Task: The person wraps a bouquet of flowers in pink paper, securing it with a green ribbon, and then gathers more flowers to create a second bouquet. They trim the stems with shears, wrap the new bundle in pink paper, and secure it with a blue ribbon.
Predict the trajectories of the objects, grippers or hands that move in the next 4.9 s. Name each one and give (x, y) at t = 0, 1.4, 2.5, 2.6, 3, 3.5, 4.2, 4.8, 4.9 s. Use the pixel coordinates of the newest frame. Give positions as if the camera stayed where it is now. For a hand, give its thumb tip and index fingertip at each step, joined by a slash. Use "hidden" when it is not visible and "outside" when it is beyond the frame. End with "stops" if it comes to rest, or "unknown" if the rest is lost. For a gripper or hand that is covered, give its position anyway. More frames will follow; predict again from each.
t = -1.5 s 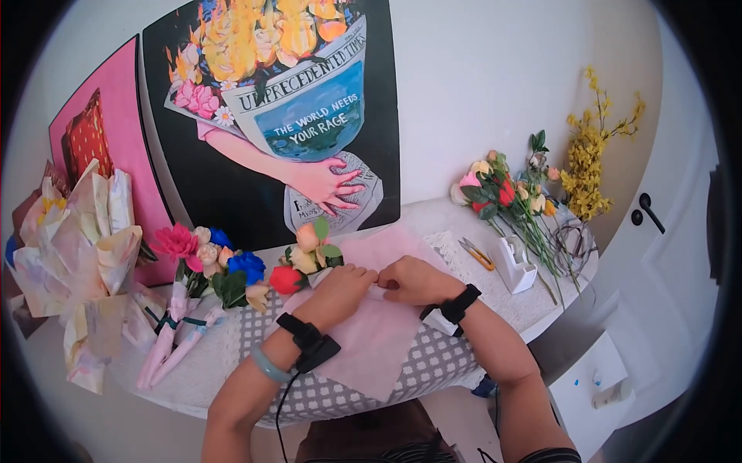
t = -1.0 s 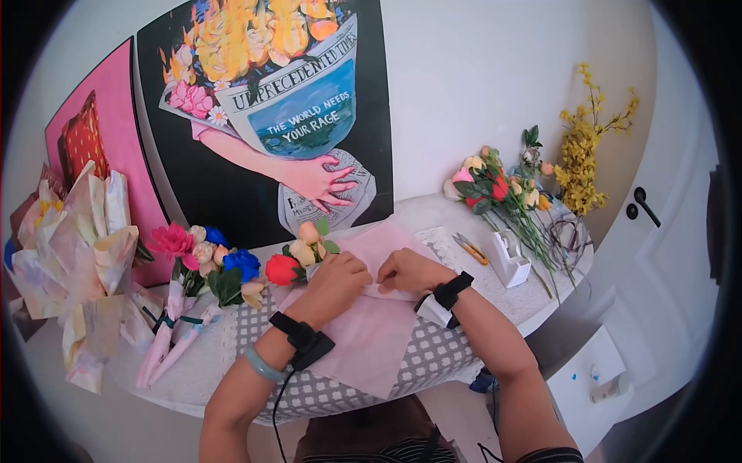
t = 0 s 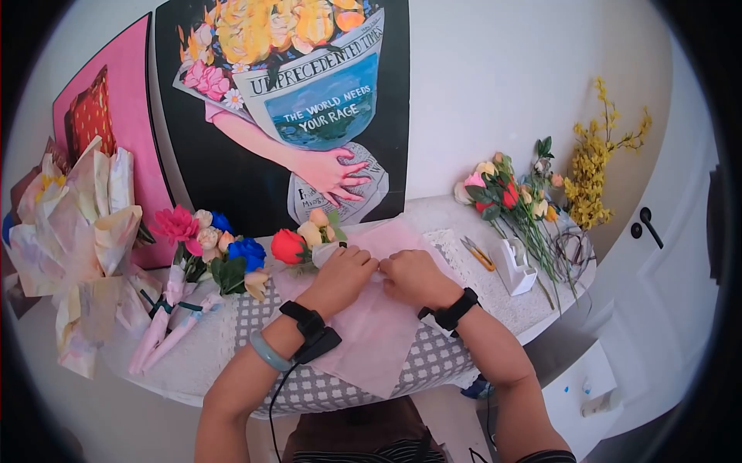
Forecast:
rose bouquet wrapped in pink paper: (322, 250) (277, 268) (334, 178) (346, 173) (313, 231) (294, 220) stops
left hand: (361, 280)/(372, 268) (354, 278)/(351, 265) (396, 294)/(407, 275) (389, 281)/(391, 261) (370, 273)/(374, 234) (349, 239)/(350, 238) (349, 245)/(349, 236) (364, 254)/(369, 239) (369, 259)/(375, 247)
right hand: (391, 280)/(390, 276) (376, 273)/(374, 260) (394, 245)/(391, 241) (400, 238)/(394, 238) (389, 282)/(383, 298) (368, 275)/(365, 264) (378, 273)/(374, 283) (380, 266)/(381, 279) (389, 266)/(390, 287)

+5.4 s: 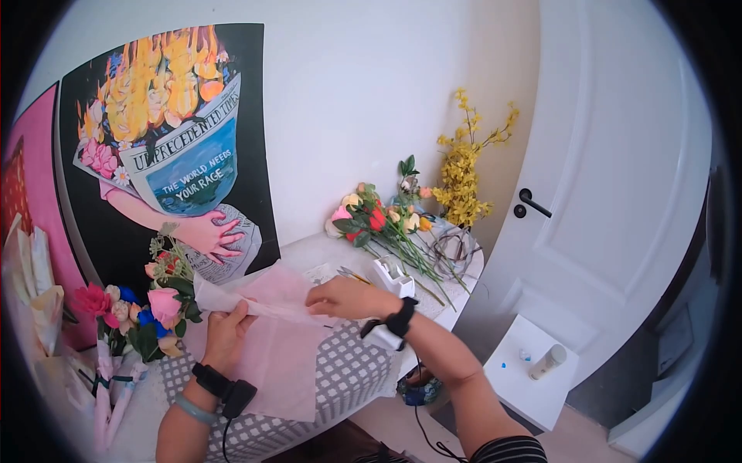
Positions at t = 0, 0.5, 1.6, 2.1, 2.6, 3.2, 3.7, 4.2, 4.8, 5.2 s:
thin grey-blue ribbon: (454, 250) (455, 250) (247, 312) (256, 309) (262, 307) (257, 298) (255, 298) (260, 301) (264, 304) (258, 301)
left hand: (243, 302)/(245, 297) (244, 302)/(246, 298) (244, 304)/(246, 292) (246, 305)/(246, 294) (243, 306)/(243, 298) (252, 311)/(254, 302) (245, 307)/(245, 303) (250, 312)/(249, 301) (254, 316)/(254, 308) (249, 310)/(246, 302)
right hand: (313, 308)/(313, 306) (469, 267)/(470, 268) (236, 288)/(231, 284) (251, 297)/(239, 281) (258, 307)/(247, 291) (258, 309)/(248, 297) (254, 315)/(236, 285) (257, 323)/(240, 304) (261, 324)/(248, 307) (260, 319)/(240, 289)

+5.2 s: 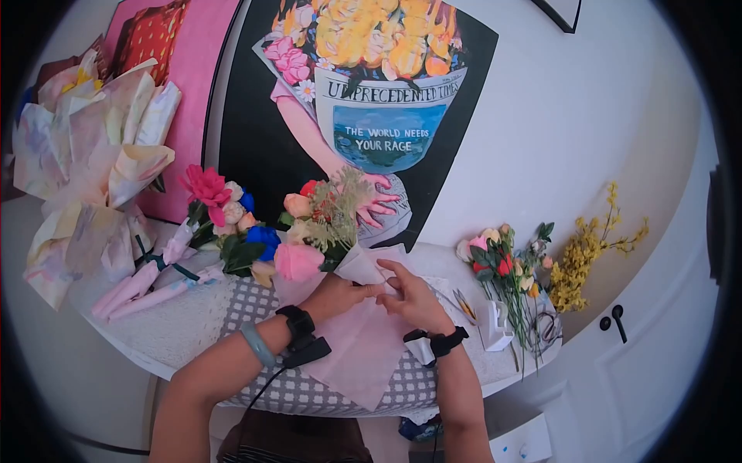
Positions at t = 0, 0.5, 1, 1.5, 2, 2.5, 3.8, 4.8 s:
rose bouquet wrapped in pink paper: (333, 243) (322, 242) (315, 242) (327, 246) (338, 258) (323, 239) (319, 248) (333, 252)
thin grey-blue ribbon: (386, 282) (380, 272) (371, 285) (391, 281) (399, 298) (424, 260) (399, 276) (412, 278)
left hand: (380, 289)/(378, 279) (375, 274)/(379, 273) (370, 269)/(372, 263) (381, 285)/(379, 278) (388, 308)/(390, 300) (375, 282)/(375, 276) (375, 283)/(375, 277) (385, 292)/(383, 288)
right hand: (384, 302)/(380, 264) (386, 281)/(385, 255) (367, 304)/(371, 294) (406, 278)/(405, 275) (401, 301)/(394, 301) (465, 253)/(456, 233) (421, 273)/(417, 265) (433, 259)/(433, 251)

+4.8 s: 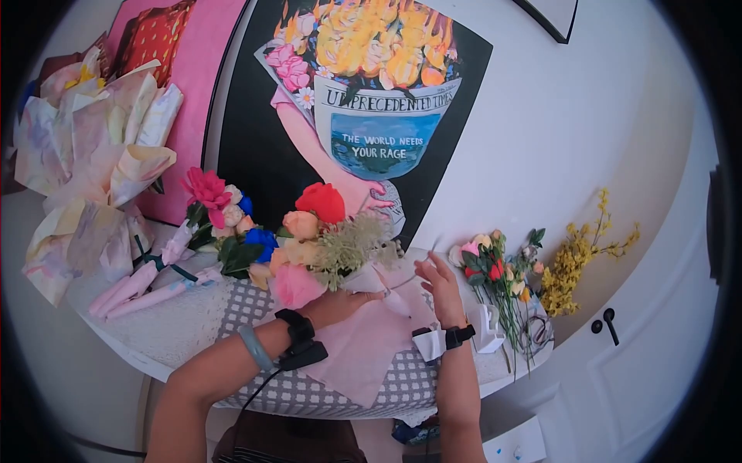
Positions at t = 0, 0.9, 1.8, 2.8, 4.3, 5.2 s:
rose bouquet wrapped in pink paper: (330, 255) (299, 236) (317, 248) (303, 239) (335, 249) (302, 243)
thin grey-blue ribbon: (406, 281) (379, 275) (394, 276) (376, 269) (387, 295) (376, 274)
left hand: (380, 294)/(378, 290) (360, 261)/(359, 262) (373, 279)/(375, 275) (363, 261)/(362, 258) (381, 295)/(384, 287) (364, 262)/(362, 256)
right hand: (426, 263)/(426, 255) (398, 285)/(397, 285) (413, 271)/(412, 270) (417, 278)/(407, 271) (400, 280)/(401, 267) (377, 304)/(364, 302)

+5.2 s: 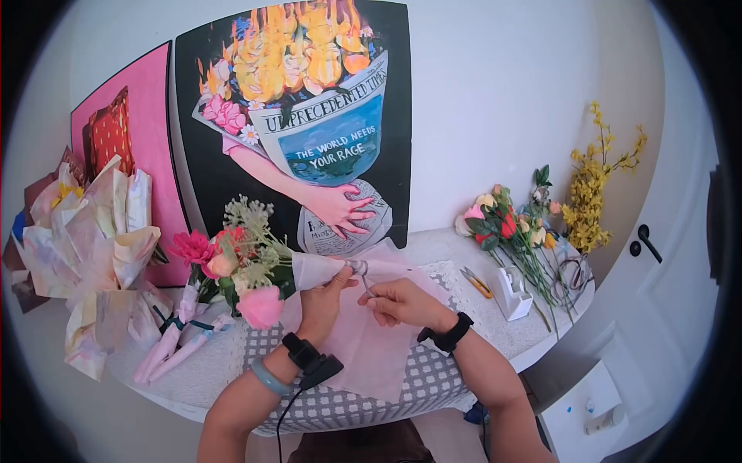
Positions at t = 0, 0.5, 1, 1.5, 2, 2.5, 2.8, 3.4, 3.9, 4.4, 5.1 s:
rose bouquet wrapped in pink paper: (282, 269) (305, 269) (312, 267) (286, 261) (283, 263) (289, 264) (302, 264) (320, 270) stops
thin grey-blue ribbon: (363, 275) (384, 286) (386, 299) (365, 283) (365, 284) (363, 284) (370, 289) (376, 297) stops
left hand: (346, 269)/(345, 263) (372, 293)/(371, 285) (376, 300)/(377, 294) (351, 274)/(352, 272) (348, 270)/(349, 269) (350, 273)/(353, 276) (362, 281)/(362, 291) (368, 297)/(368, 295) (373, 301)/(372, 299) stops
right hand: (372, 305)/(360, 306) (396, 265)/(392, 267) (386, 292)/(380, 289) (380, 290)/(380, 282) (371, 300)/(376, 288) (384, 298)/(384, 289) (382, 284)/(379, 283) (380, 291)/(378, 292) (388, 286)/(383, 286) (380, 303)/(366, 293) (378, 303)/(379, 298)

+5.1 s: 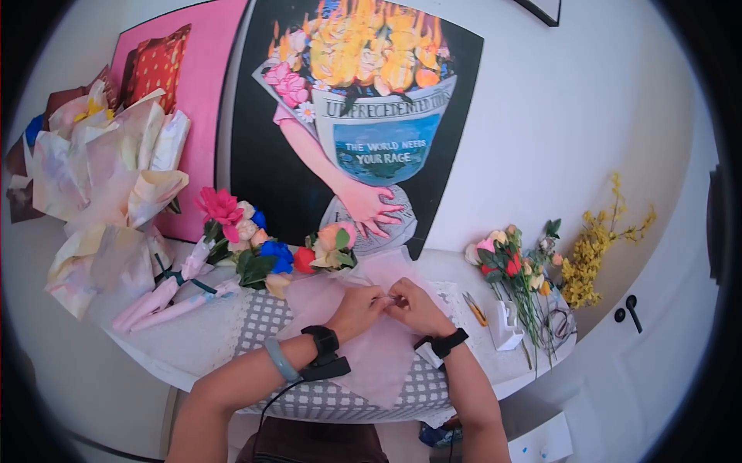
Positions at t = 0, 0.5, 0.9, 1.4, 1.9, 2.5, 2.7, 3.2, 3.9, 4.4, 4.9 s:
rose bouquet wrapped in pink paper: (345, 262) (345, 262) (345, 262) (365, 223) (336, 243) (366, 281) (394, 316) (396, 313) (395, 318) (374, 318) (365, 298)
thin grey-blue ribbon: (391, 302) (392, 301) (396, 300) (402, 285) (393, 287) hidden hidden hidden hidden hidden hidden
left hand: (387, 301)/(383, 304) (383, 301)/(379, 301) (380, 312)/(375, 311) (386, 279)/(382, 271) (384, 281)/(386, 280) (382, 294)/(385, 285) (391, 324)/(402, 314) (380, 327)/(395, 313) (387, 310)/(411, 287) (358, 326)/(373, 319) (362, 322)/(375, 305)
right hand: (390, 306)/(392, 302) (403, 290)/(399, 291) (415, 289)/(412, 287) (402, 299)/(396, 283) (391, 300)/(396, 292) (402, 287)/(404, 271) (398, 294)/(397, 278) (399, 295)/(397, 282) (402, 293)/(398, 283) (396, 301)/(397, 284) (400, 295)/(396, 278)

